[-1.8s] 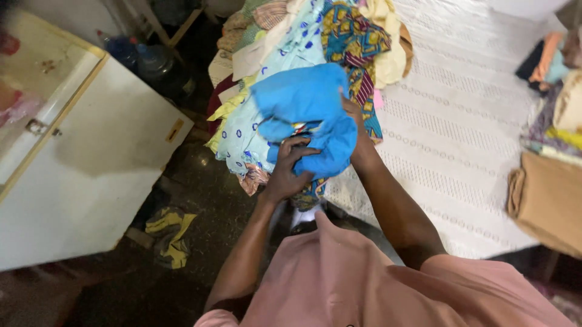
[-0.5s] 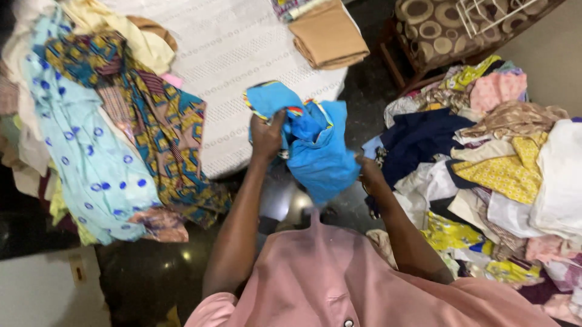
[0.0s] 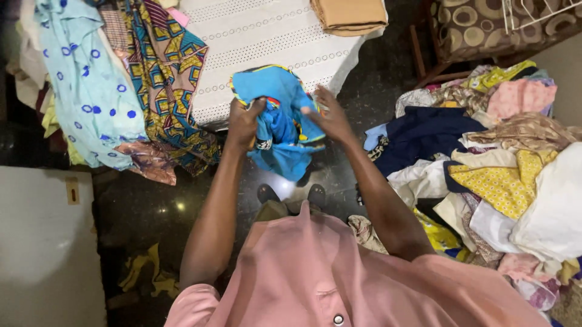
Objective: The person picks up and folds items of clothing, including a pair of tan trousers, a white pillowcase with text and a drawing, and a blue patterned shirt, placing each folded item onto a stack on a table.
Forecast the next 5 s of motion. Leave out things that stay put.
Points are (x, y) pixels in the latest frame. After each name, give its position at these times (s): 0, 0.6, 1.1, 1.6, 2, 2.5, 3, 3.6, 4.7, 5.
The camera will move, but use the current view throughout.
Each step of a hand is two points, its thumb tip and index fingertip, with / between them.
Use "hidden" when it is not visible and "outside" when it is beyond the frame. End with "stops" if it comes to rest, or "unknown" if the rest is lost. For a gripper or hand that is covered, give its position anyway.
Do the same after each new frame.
blue polo shirt with patterned trim: (278, 118) (270, 138) (296, 124) (301, 139) (269, 126) (268, 133) (282, 125) (324, 107) (258, 103) (248, 91)
left hand: (265, 99)/(265, 90) (198, 122)/(206, 108) (254, 93)/(249, 89) (300, 120)/(292, 103) (261, 105)/(262, 96) (217, 115)/(217, 102) (233, 97)/(239, 84) (317, 99)/(286, 89) (189, 81)/(189, 71) (180, 63)/(178, 54)
right hand: (312, 110)/(321, 88) (306, 86)/(292, 91) (322, 85)/(307, 82) (334, 91)/(313, 86) (303, 127)/(317, 112) (319, 109)/(319, 94) (307, 87)/(306, 73) (328, 59)/(330, 45) (341, 95)/(334, 76) (324, 73)/(323, 70)

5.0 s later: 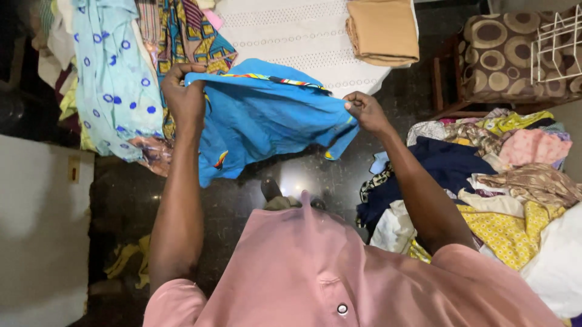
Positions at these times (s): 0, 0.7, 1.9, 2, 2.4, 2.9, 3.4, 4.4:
blue polo shirt with patterned trim: (264, 114) (275, 45) (256, 26) (256, 25) (249, 21) (245, 23) (274, 39) (274, 54)
left hand: (201, 79)/(201, 71) (176, 5)/(172, 2) outside (190, 6)/outside (188, 31)/(153, 7) (119, 6)/(117, 8) (233, 63)/(214, 42) (276, 87)/(264, 72)
right hand: (343, 107)/(342, 103) outside outside outside (176, 9)/(188, 17) outside (250, 48)/(248, 42) (353, 73)/(362, 60)

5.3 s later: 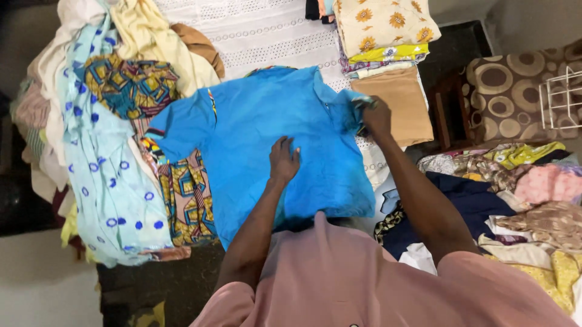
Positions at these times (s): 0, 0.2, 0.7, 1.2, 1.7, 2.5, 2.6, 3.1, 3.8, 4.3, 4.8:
blue polo shirt with patterned trim: (277, 147) (277, 138) (276, 138) (281, 136) (279, 137) (252, 139) (256, 141) (249, 143) (250, 137) (252, 144) (249, 150)
left hand: (297, 150)/(291, 138) (308, 127)/(305, 118) (337, 91)/(332, 81) (362, 70)/(355, 76) (338, 63)/(336, 76) (238, 82)/(244, 83) (237, 92)/(241, 94) (277, 100)/(280, 89) (305, 77)/(304, 59) (296, 153)/(296, 141) (302, 180)/(301, 175)
right hand: (365, 104)/(364, 101) (378, 79)/(374, 82) (394, 73)/(387, 75) (354, 77)/(352, 77) (353, 124)/(355, 120) (294, 135)/(297, 127) (290, 139)/(292, 130) (289, 146)/(290, 137) (294, 146)/(294, 133) (297, 153)/(301, 142) (327, 191)/(338, 179)

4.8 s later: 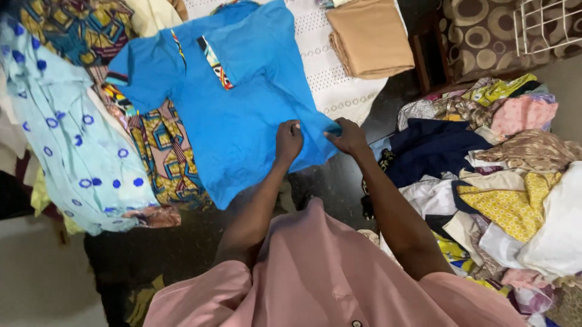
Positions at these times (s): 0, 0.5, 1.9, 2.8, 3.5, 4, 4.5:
blue polo shirt with patterned trim: (241, 98) (238, 111) (240, 106) (246, 87) (234, 78) (234, 81) (240, 81)
left hand: (298, 126)/(297, 122) (277, 144)/(289, 146) (263, 149)/(259, 151) (230, 69)/(224, 75) (222, 57)/(221, 64) (285, 35)/(269, 26) (265, 68)/(267, 62)
right hand: (325, 134)/(335, 123) (288, 184)/(288, 166) (308, 152)/(307, 157) (303, 7)/outside (265, 1)/outside (286, 46)/(281, 51) (291, 39)/(292, 19)

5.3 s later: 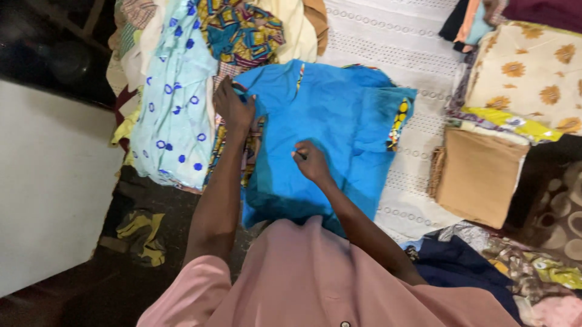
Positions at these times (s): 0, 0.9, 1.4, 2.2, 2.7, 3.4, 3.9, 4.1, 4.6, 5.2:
blue polo shirt with patterned trim: (320, 145) (327, 160) (342, 169) (352, 159) (347, 173) (339, 185) (343, 179) (341, 177) (343, 177) (346, 174)
left hand: (253, 96)/(226, 74) (294, 80)/(286, 83) (361, 92)/(354, 92) (331, 158)/(330, 156) (288, 219)/(281, 219) (290, 229)/(290, 215) (276, 225)/(283, 227) (281, 225)/(283, 230) (279, 224)/(278, 221) (302, 188)/(297, 183)
right hand: (294, 154)/(299, 146) (272, 168)/(285, 154) (306, 170)/(319, 166) (336, 170)/(338, 176) (338, 171)/(343, 169) (304, 236)/(307, 229) (308, 240)/(313, 235) (309, 241)/(311, 237) (324, 245)/(327, 244) (387, 186)/(386, 183)

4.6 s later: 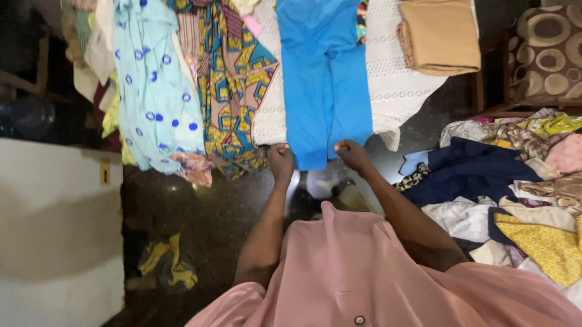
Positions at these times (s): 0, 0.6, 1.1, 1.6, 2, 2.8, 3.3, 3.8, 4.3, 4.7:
blue polo shirt with patterned trim: (324, 73) (326, 68) (327, 69) (334, 60) (337, 50) (332, 46) (329, 46) (331, 42) (337, 42) (327, 59)
left hand: (287, 148)/(285, 148) (292, 100)/(285, 99) (297, 63)/(288, 63) outside outside (286, 30)/(293, 40) (302, 1)/outside outside (303, 10)/outside (288, 88)/(279, 87)
right hand: (336, 149)/(338, 149) (367, 57)/(364, 59) (361, 22)/(370, 21) (375, 45)/(375, 46) (376, 33)/(382, 36) (306, 35)/(307, 15) (321, 49)/(317, 41) (328, 34)/(328, 22) (343, 44)/(340, 30) (368, 73)/(371, 62)

